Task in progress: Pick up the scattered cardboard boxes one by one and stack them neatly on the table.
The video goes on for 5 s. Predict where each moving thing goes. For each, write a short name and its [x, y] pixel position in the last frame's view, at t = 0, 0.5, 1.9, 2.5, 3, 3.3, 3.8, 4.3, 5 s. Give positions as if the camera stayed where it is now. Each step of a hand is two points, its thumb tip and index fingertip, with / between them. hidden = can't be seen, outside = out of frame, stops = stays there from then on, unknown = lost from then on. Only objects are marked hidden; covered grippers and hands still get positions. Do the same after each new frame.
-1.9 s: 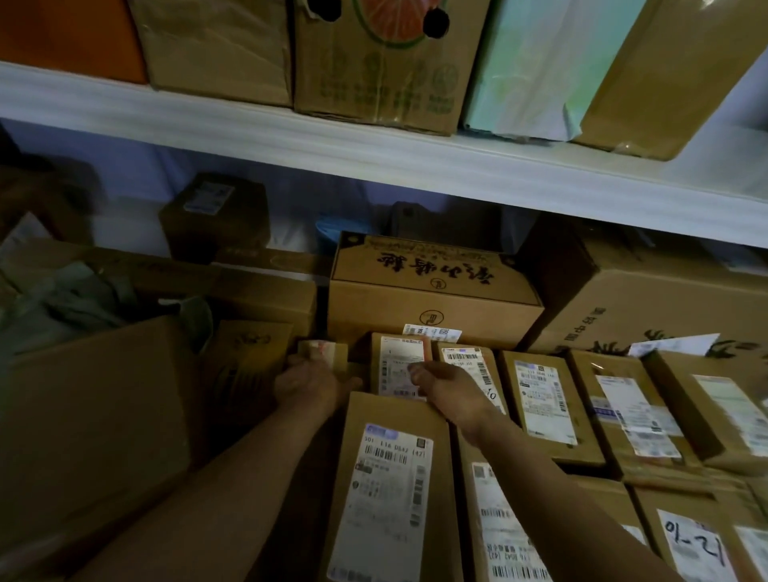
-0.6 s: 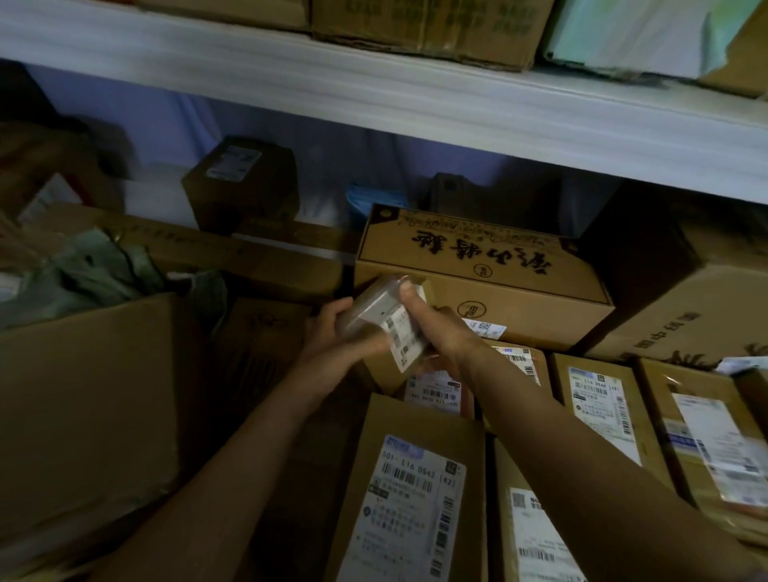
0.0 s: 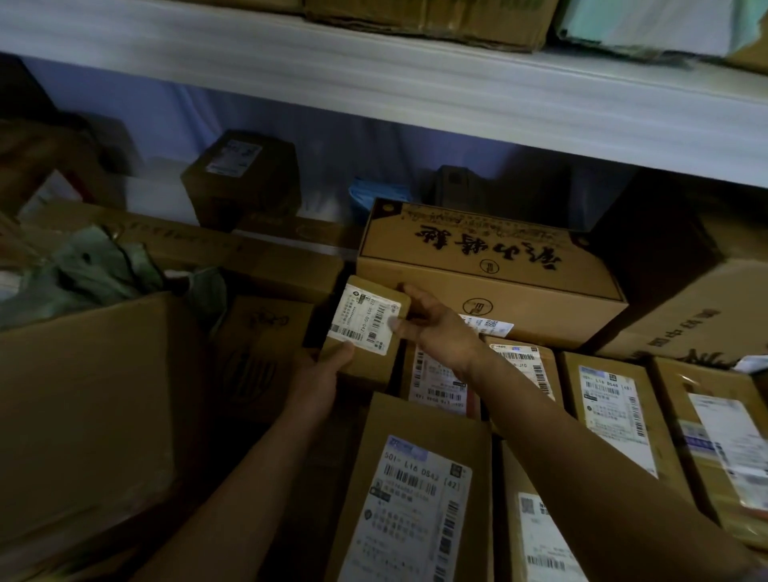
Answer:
very small cardboard box: [366, 328] [372, 356] [379, 350] stops
yellow-taped box with blue-striped label: [260, 358] [260, 358] [263, 334] [280, 324] [269, 312] [255, 324] [270, 333] [297, 335] [283, 358]
left hand: [354, 344]/[342, 345] [365, 381]/[363, 373] [255, 343]/[238, 342] [236, 309]/[276, 299] [211, 296]/[242, 317] [228, 329]/[241, 323] [253, 335]/[234, 322] [287, 356]/[261, 343] [298, 347]/[283, 334]
right hand: [391, 321]/[401, 287] [395, 364]/[390, 335] [267, 351]/[255, 371] [228, 302]/[310, 309] [301, 300]/[283, 305] [314, 291]/[303, 289] [290, 334]/[303, 332] [289, 359]/[310, 346] [338, 313]/[341, 312]

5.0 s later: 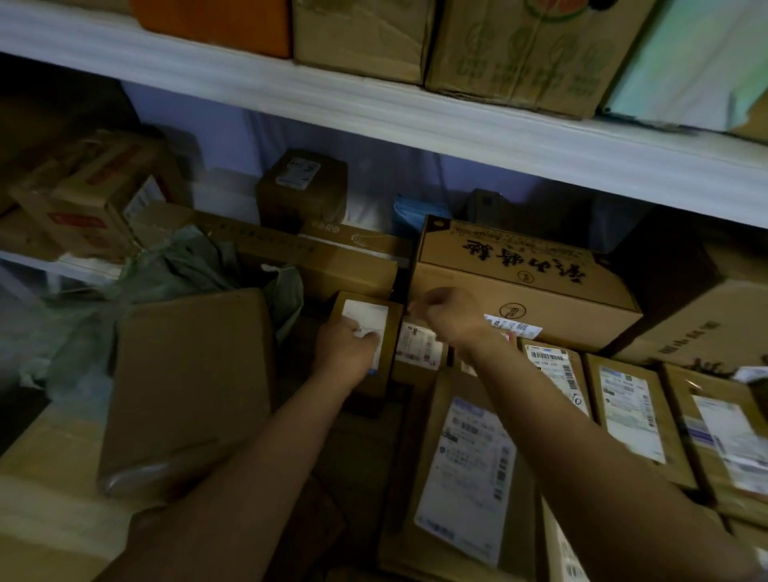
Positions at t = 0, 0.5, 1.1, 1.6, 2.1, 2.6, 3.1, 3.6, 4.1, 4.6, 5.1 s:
cardboard box with purple-marked label: [470, 474] [467, 469] [413, 421] [416, 414] [372, 423] [340, 449] [331, 490] [337, 486] [340, 492] outside outside
left hand: [374, 330]/[358, 320] [437, 402]/[447, 428] [364, 433]/[361, 379] [336, 496]/[349, 487] [295, 502]/[307, 488] [295, 451]/[314, 454] [311, 493]/[311, 472] [312, 507]/[311, 471] [317, 520]/[305, 476] [159, 540]/[164, 516] outside
right hand: [412, 304]/[411, 304] [517, 388]/[511, 420] [433, 431]/[473, 371] [430, 420]/[464, 382] [392, 421]/[442, 373] [363, 423]/[386, 410] [372, 457]/[379, 473] [366, 481]/[378, 473] [374, 492]/[394, 459] [257, 568]/[250, 568] outside

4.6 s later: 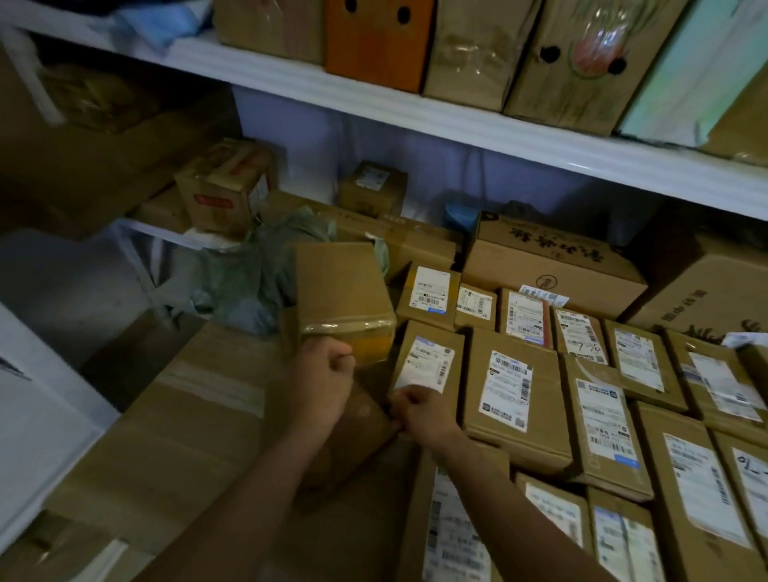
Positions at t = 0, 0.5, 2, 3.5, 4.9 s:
small taped box with large label: [277, 414] [300, 431] [424, 406] [369, 472] [388, 468]
flat brown box with diagonal label: [356, 430] [356, 430] [329, 439] [278, 480] [303, 440]
left hand: [349, 355]/[349, 345] [300, 423]/[296, 414] [327, 513]/[303, 419] [241, 473]/[236, 450] [268, 329]/[289, 346]
right hand: [392, 393]/[384, 398] [342, 419]/[336, 423] [442, 406]/[438, 405] [366, 437]/[366, 429] [387, 304]/[388, 306]

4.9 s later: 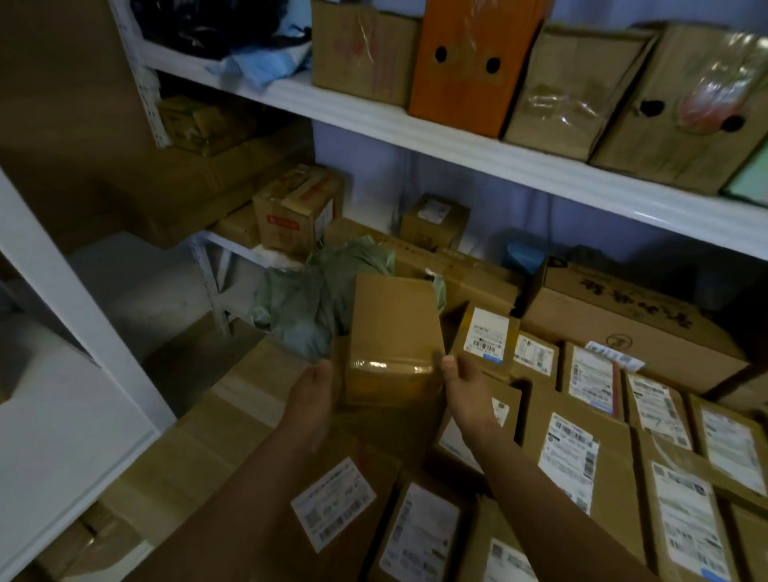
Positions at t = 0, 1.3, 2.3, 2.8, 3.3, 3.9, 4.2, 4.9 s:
large cardboard box with orange tape: [394, 338] [426, 296] [443, 300] [453, 318] [418, 353] [392, 359] [388, 370] [399, 388]
narrow cardboard box with white label: [340, 366] [340, 366] [340, 366] [373, 356] [326, 348] [317, 346] [311, 353] [312, 360]
left hand: [324, 361]/[341, 381] [399, 302]/[402, 307] [384, 303]/[378, 292] [379, 381]/[361, 334] [344, 374]/[302, 342] [330, 375]/[288, 335] [325, 380]/[285, 343] [323, 391]/[286, 345]
right hand: [446, 351]/[445, 351] [446, 338]/[434, 335] [465, 301]/[460, 301] [477, 334]/[459, 335] [437, 356]/[434, 357] [405, 364]/[442, 345] [408, 364]/[432, 359] [379, 415]/[394, 374]

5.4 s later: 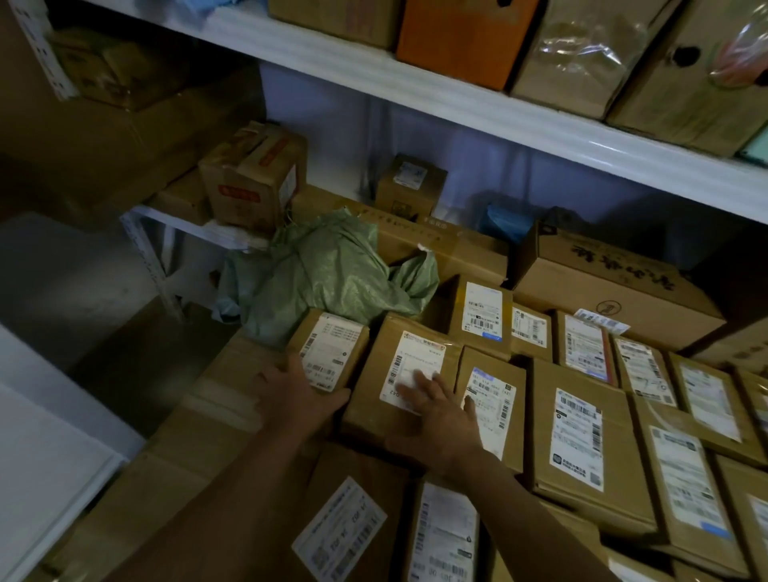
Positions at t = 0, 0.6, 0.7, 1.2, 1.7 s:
left hand: [352, 390]/[298, 352] [291, 412]/[288, 422] [321, 452]/[325, 475] [355, 472]/[333, 477] [356, 463]/[338, 483]
right hand: [389, 436]/[399, 375] [420, 433]/[419, 383] [433, 435]/[435, 386] [516, 508]/[566, 469] [543, 563]/[598, 525]

